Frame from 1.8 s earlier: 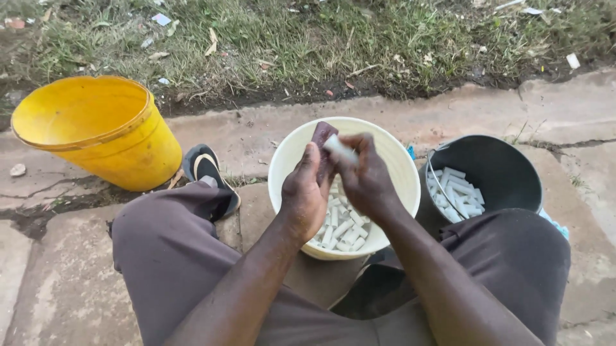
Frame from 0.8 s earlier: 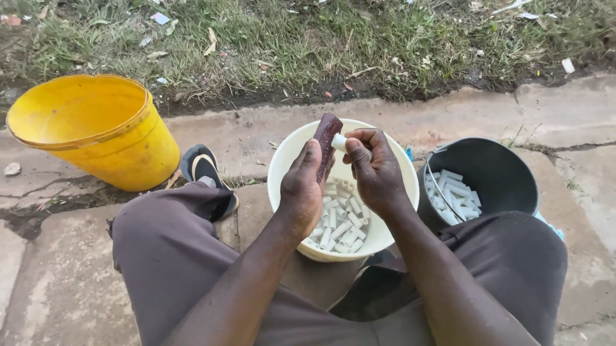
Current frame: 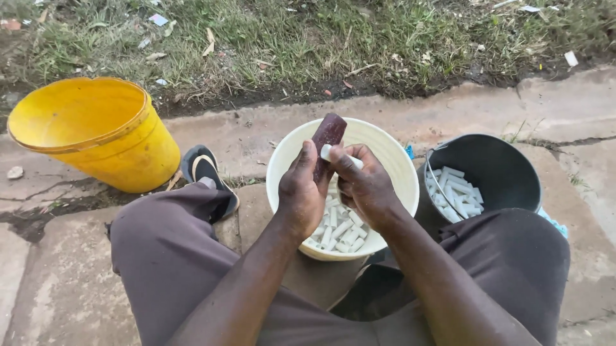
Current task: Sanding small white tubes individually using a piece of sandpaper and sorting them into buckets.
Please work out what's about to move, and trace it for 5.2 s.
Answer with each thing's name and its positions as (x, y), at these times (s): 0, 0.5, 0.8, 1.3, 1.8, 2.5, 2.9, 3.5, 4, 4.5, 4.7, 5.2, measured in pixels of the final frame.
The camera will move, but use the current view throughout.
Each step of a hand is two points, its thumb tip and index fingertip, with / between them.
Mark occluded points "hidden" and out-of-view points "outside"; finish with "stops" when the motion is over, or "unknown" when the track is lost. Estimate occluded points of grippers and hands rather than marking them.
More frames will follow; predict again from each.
dark maroon sandpaper: (326, 140) (327, 139) (330, 142) (333, 144) (329, 141) (336, 143) (338, 146) (335, 153) (335, 147) (327, 143) (334, 141) (335, 145)
small white tube: (343, 158) (331, 151) (353, 141) (354, 150) (342, 177) (361, 151) (360, 155) (357, 148) (360, 148) (337, 174) (352, 159) (365, 140)
left hand: (309, 143)/(331, 127) (311, 142)/(330, 125) (320, 151)/(332, 137) (322, 154)/(334, 139) (312, 152)/(325, 137) (350, 160)/(339, 127) (334, 151)/(345, 137) (326, 152)/(344, 135) (322, 149)/(338, 130) (309, 143)/(329, 126) (317, 145)/(344, 131) (317, 150)/(330, 133)
right hand: (336, 150)/(339, 156) (342, 142)/(348, 166) (354, 127)/(357, 152) (363, 130)/(355, 144) (329, 162)/(335, 172) (348, 142)/(353, 138) (353, 142)/(355, 148) (347, 139)/(355, 142) (352, 143)/(352, 139) (323, 167)/(332, 161) (336, 160)/(350, 148) (374, 131)/(369, 137)

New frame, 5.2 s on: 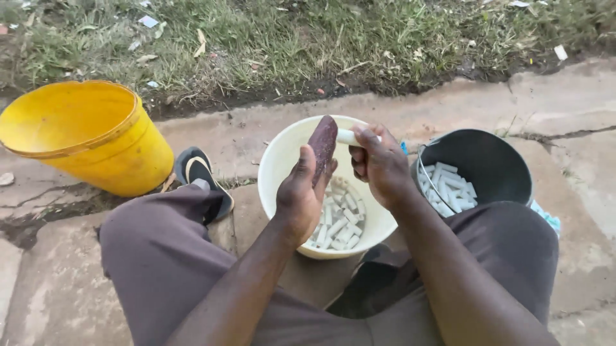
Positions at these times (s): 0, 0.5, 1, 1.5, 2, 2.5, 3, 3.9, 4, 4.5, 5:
dark maroon sandpaper: (322, 143) (305, 135) (312, 135) (315, 135) (329, 147) (332, 150) (327, 155) (331, 143) (329, 152) (324, 142) (326, 154)
small white tube: (352, 137) (333, 159) (321, 150) (322, 161) (337, 157) (343, 154) (336, 158) (318, 190) (337, 153) (329, 158) (337, 148)
left hand: (304, 149)/(317, 132) (296, 133)/(308, 117) (297, 138)/(319, 126) (301, 148)/(328, 137) (325, 159)/(331, 134) (320, 149)/(345, 130) (319, 152)/(344, 135) (304, 162)/(334, 156) (312, 144)/(343, 133) (321, 155)/(330, 143) (314, 150)/(337, 135)
right hand: (361, 128)/(356, 135) (325, 159)/(330, 151) (324, 150)/(328, 152) (320, 159)/(333, 150) (343, 140)/(348, 140) (347, 129)/(353, 128) (342, 131)/(350, 131) (317, 163)/(329, 163) (344, 127)/(351, 130) (328, 156)/(333, 148) (345, 133)/(348, 132)

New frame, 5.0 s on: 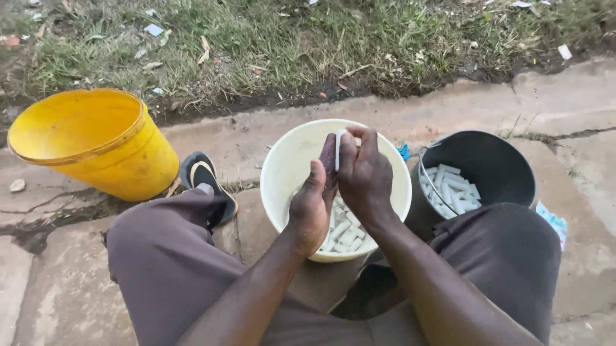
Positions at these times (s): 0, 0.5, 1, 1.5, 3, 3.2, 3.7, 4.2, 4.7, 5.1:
dark maroon sandpaper: (328, 156) (316, 135) (331, 149) (323, 150) (323, 145) (324, 144) (329, 145) (333, 143) (338, 153) (334, 142)
small white tube: (339, 150) (326, 164) (342, 148) (344, 146) (334, 147) (332, 149) (334, 152) (353, 153) (347, 157) (337, 177)
left hand: (316, 152)/(339, 137) (311, 156)/(327, 134) (330, 158)/(342, 134) (311, 149)/(330, 134) (313, 150)/(331, 130) (315, 152)/(330, 129) (319, 153)/(336, 131) (328, 158)/(352, 140) (341, 164)/(343, 138) (324, 151)/(339, 125)
right hand: (347, 135)/(350, 133) (332, 161)/(333, 147) (346, 138)/(347, 130) (336, 143)/(342, 130) (332, 148)/(335, 143) (337, 143)/(337, 140) (335, 143)/(347, 152) (355, 132)/(347, 147) (353, 134)/(357, 141) (350, 151)/(344, 156)

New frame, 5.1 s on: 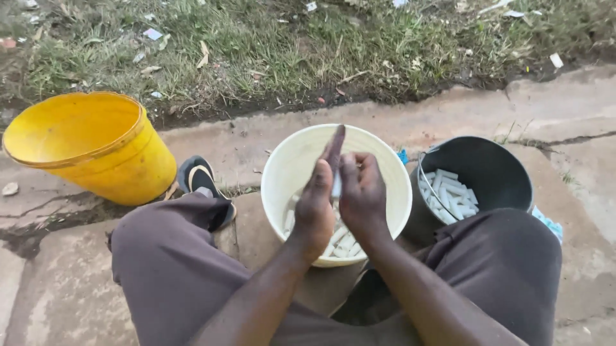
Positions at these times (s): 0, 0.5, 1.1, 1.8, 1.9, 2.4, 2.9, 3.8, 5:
dark maroon sandpaper: (335, 149) (336, 153) (341, 159) (329, 154) (329, 154) (317, 147) (325, 150) (329, 147) (314, 145)
small white tube: (337, 184) (332, 181) (346, 168) (362, 146) (365, 149) (341, 162) (338, 162) (340, 175) (314, 176)
left hand: (325, 157)/(339, 132) (322, 168)/(334, 148) (339, 171)/(345, 146) (311, 165)/(324, 148) (313, 166)/(325, 152) (315, 154)/(314, 132) (315, 157)/(329, 138) (312, 157)/(329, 146) (290, 152)/(312, 140)
right hand: (350, 158)/(344, 162) (337, 152)/(340, 161) (356, 148)/(358, 157) (380, 124)/(379, 139) (382, 131)/(383, 139) (338, 159)/(338, 152) (331, 156)/(337, 154) (322, 168)/(326, 163) (323, 174)/(317, 181)

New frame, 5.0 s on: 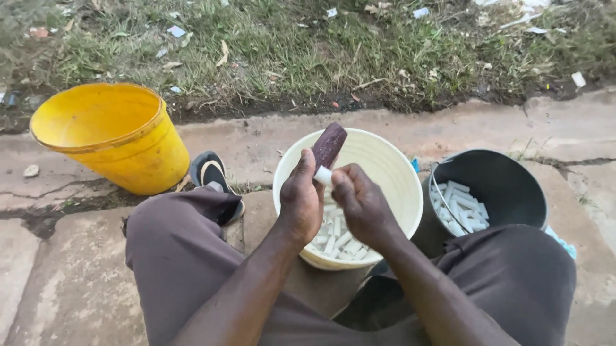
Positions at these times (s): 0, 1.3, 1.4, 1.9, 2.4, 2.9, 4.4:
dark maroon sandpaper: (328, 146) (345, 153) (345, 155) (347, 151) (347, 152) (343, 153) (355, 165)
small white tube: (326, 177) hidden hidden (341, 188) (352, 171) hidden (364, 166)
left hand: (305, 151)/(326, 141) (345, 153)/(352, 141) (338, 165)/(350, 145) (333, 158)/(349, 138) (340, 161)/(350, 140) (329, 163)/(353, 172) (345, 164)/(362, 153)
right hand: (335, 175)/(329, 182) (344, 163)/(357, 161) (349, 162)/(358, 162) (344, 165)/(356, 163) (358, 147)/(360, 149) (343, 170)/(350, 171) (372, 134)/(376, 147)

